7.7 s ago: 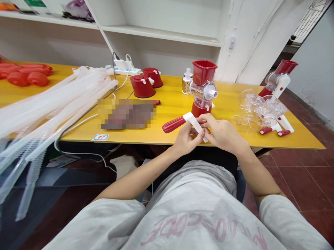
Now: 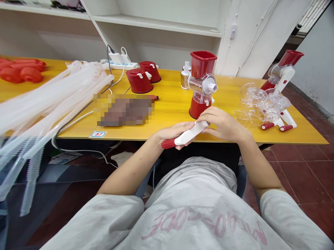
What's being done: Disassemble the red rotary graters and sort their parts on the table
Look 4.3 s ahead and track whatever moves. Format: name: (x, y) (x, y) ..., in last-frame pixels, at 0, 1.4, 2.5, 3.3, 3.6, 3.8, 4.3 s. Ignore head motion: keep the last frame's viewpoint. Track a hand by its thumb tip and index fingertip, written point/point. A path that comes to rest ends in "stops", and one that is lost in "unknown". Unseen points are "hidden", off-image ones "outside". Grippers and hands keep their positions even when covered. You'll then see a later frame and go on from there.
white crank handle with red grip: (188, 135) (188, 135) (189, 134) (198, 129) (198, 126) (199, 126) (201, 125)
left hand: (199, 122)/(196, 134) (201, 122)/(195, 133) (200, 121)/(197, 133) (201, 127)/(201, 129) (207, 126)/(201, 126) (206, 126)/(202, 124) (208, 132)/(204, 125)
right hand: (201, 129)/(195, 126) (206, 126)/(196, 125) (205, 126)/(197, 125) (211, 130)/(205, 132) (211, 125)/(204, 130) (210, 124)/(204, 128) (212, 130)/(208, 124)

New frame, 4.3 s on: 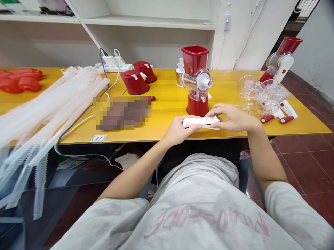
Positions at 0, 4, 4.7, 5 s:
white crank handle with red grip: (198, 122) (327, 92) (256, 107) (255, 109)
clear plastic grater housing: (274, 95) (263, 94) (246, 85) (248, 84)
left hand: (206, 128)/(202, 122) (259, 110)/(274, 82) (248, 99)/(253, 74) (248, 98)/(253, 74)
right hand: (210, 126)/(205, 121) outside (253, 98)/(256, 104) (253, 101)/(254, 96)

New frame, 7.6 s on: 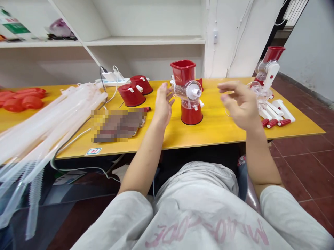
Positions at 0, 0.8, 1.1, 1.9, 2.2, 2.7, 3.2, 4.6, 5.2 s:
metal grating drum with white ends: (188, 90) (189, 98) (192, 101) (166, 112) (171, 116) (167, 118) (169, 108) (173, 89) (159, 90)
red food pusher: (183, 72) (183, 72) (183, 72) (183, 72) (183, 72) (183, 72) (183, 72) (183, 72) (173, 80)
clear plastic grater housing: (187, 89) (195, 96) (199, 97) (198, 98) (198, 98) (198, 97) (198, 97) (195, 97) (187, 98)
red suction base: (192, 113) (197, 119) (199, 120) (199, 120) (199, 120) (199, 120) (199, 120) (199, 120) (189, 120)
left hand: (165, 80)/(169, 82) (190, 102)/(186, 99) (189, 101)/(189, 104) (166, 103)/(166, 101) (170, 105)/(170, 98) (172, 113)/(169, 103) (172, 118)/(173, 103) (174, 75)/(179, 77) (187, 103)/(177, 87)
right hand: (203, 103)/(205, 85) (203, 103)/(203, 91) (205, 99)/(211, 91) (205, 103)/(210, 91) (204, 103)/(210, 90) (205, 103)/(210, 91) (204, 103)/(210, 91) (201, 103)/(207, 91) (171, 83)/(178, 80)

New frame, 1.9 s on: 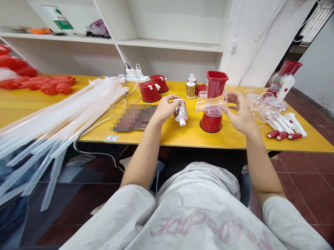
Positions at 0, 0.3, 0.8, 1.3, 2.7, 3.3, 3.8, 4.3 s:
metal grating drum with white ends: (181, 112) (184, 115) (182, 116) (184, 108) (192, 91) (189, 92) stops
red food pusher: (216, 84) (216, 84) (216, 84) (216, 84) (216, 84) (201, 83) (209, 66) (209, 98)
clear plastic grater housing: (212, 101) (212, 102) (213, 101) (213, 101) (210, 100) (202, 100) (181, 92) (182, 92)
red suction base: (211, 122) (211, 122) (211, 122) (211, 122) (211, 122) (202, 122) (186, 119) (187, 120)
left hand: (181, 103)/(181, 101) (184, 106)/(184, 99) (186, 113)/(183, 104) (184, 118)/(186, 104) (193, 78)/(196, 81) (202, 105)/(194, 90) (181, 107)/(174, 91) (181, 108)/(174, 92)
right hand: (219, 107)/(225, 97) (218, 107)/(225, 96) (219, 107)/(225, 96) (218, 107)/(224, 96) (216, 106)/(222, 97) (193, 86)/(198, 84) (210, 57)/(215, 66) (207, 99)/(208, 96)

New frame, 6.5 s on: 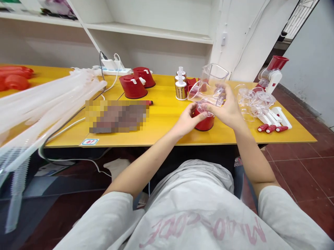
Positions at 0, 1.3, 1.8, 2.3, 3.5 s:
clear plastic grater housing: (210, 90) (264, 76) (275, 52) (289, 22) (248, 92)
red suction base: (204, 121) (194, 114) (200, 116) (200, 116) hidden
left hand: (209, 113)/(200, 104) (201, 116)/(189, 99) (299, 103)/(276, 71) (288, 31)/outside (258, 89)/(257, 85)
right hand: (200, 106)/(212, 85) (255, 96)/(272, 63) unknown

